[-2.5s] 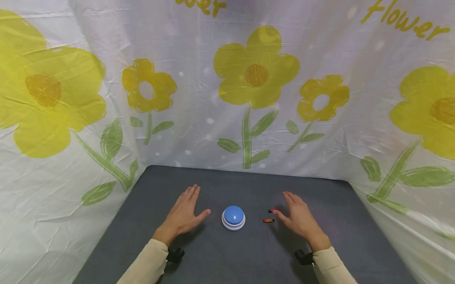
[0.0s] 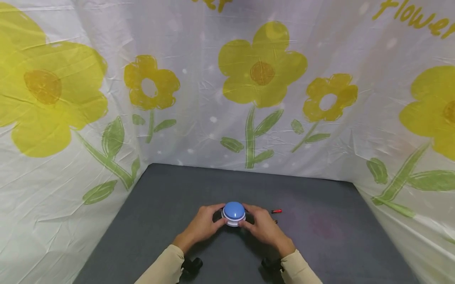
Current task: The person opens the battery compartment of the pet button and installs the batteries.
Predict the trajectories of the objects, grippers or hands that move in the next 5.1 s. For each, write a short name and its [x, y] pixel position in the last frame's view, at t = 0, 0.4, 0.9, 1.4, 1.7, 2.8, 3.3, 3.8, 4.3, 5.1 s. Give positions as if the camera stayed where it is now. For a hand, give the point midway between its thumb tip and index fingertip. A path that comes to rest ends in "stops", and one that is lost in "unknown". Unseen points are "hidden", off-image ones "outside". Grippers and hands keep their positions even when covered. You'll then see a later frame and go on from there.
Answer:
blue and white pet button: [234, 214] [234, 208] [234, 198] [231, 197] [233, 198] [233, 217] stops
white battery cover: hidden hidden hidden hidden [233, 195] [233, 211] [233, 214] stops
left hand: [223, 212] [222, 206] [220, 196] [217, 192] [220, 194] [221, 216] [221, 219] stops
right hand: [235, 213] [239, 208] [237, 201] [235, 198] [237, 198] [238, 218] [238, 220] [238, 218] [232, 210] [226, 211]

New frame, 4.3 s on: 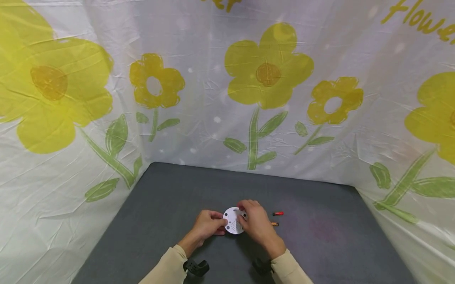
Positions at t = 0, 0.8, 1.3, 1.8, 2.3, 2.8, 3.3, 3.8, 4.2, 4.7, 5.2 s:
white battery cover: [234, 215] [232, 215] [232, 215] [233, 216] [233, 214] [233, 214] [248, 208] [279, 210] [292, 221] [295, 232] [293, 232]
right hand: [234, 211] [228, 212] [228, 213] [228, 213] [228, 213] [230, 210] [245, 203] [276, 206] [289, 216] [293, 228] [290, 226]

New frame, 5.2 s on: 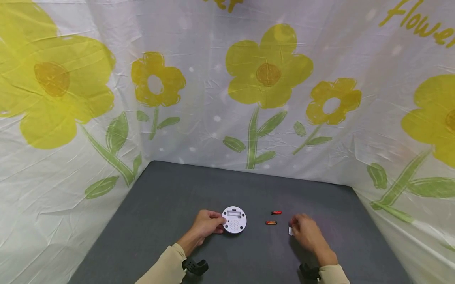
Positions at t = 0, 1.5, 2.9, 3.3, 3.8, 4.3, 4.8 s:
red and black battery: [271, 222] [270, 222] [264, 210] [257, 205] [248, 207] [240, 211] [236, 212]
right hand: [289, 225] [268, 221] [261, 211] [253, 206] [245, 207] [237, 211] [233, 213]

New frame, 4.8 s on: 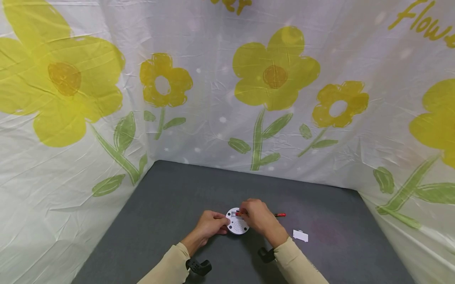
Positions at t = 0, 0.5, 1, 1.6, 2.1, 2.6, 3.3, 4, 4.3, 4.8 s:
right hand: [238, 214] [234, 213] [243, 210] [240, 213] [241, 214] [241, 213] [259, 202] [272, 207] [273, 210] [275, 215]

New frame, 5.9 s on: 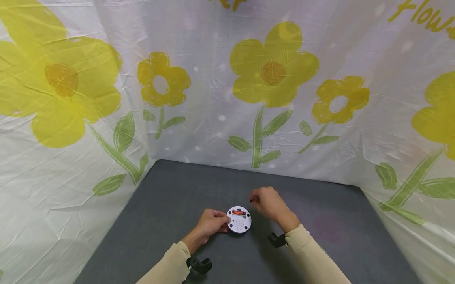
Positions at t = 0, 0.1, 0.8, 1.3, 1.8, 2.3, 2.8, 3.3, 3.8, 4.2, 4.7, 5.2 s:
white battery cover: [300, 233] [300, 233] [300, 233] [300, 233] [300, 233] [300, 233] [300, 233] [300, 233] [300, 233] [300, 233] [296, 231] [293, 227]
red and black battery: [252, 200] [249, 200] [235, 209] [235, 213] [236, 215] stops
right hand: [248, 201] [244, 202] [230, 209] [231, 213] [231, 208] [230, 211] [232, 211] [248, 206] [265, 210] [281, 218] [293, 230] [288, 227]

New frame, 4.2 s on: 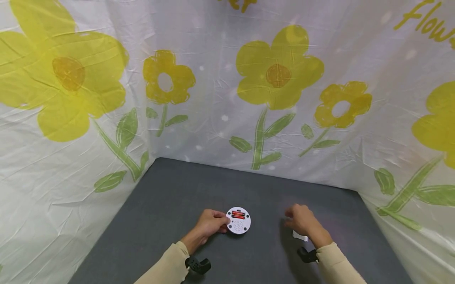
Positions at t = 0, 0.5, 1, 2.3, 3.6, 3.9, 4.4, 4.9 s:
white battery cover: [300, 236] [296, 233] [294, 229] [248, 207] [235, 213] stops
right hand: [281, 220] [292, 232] [288, 229] [244, 207] [231, 210] [236, 204] [238, 213] [240, 210]

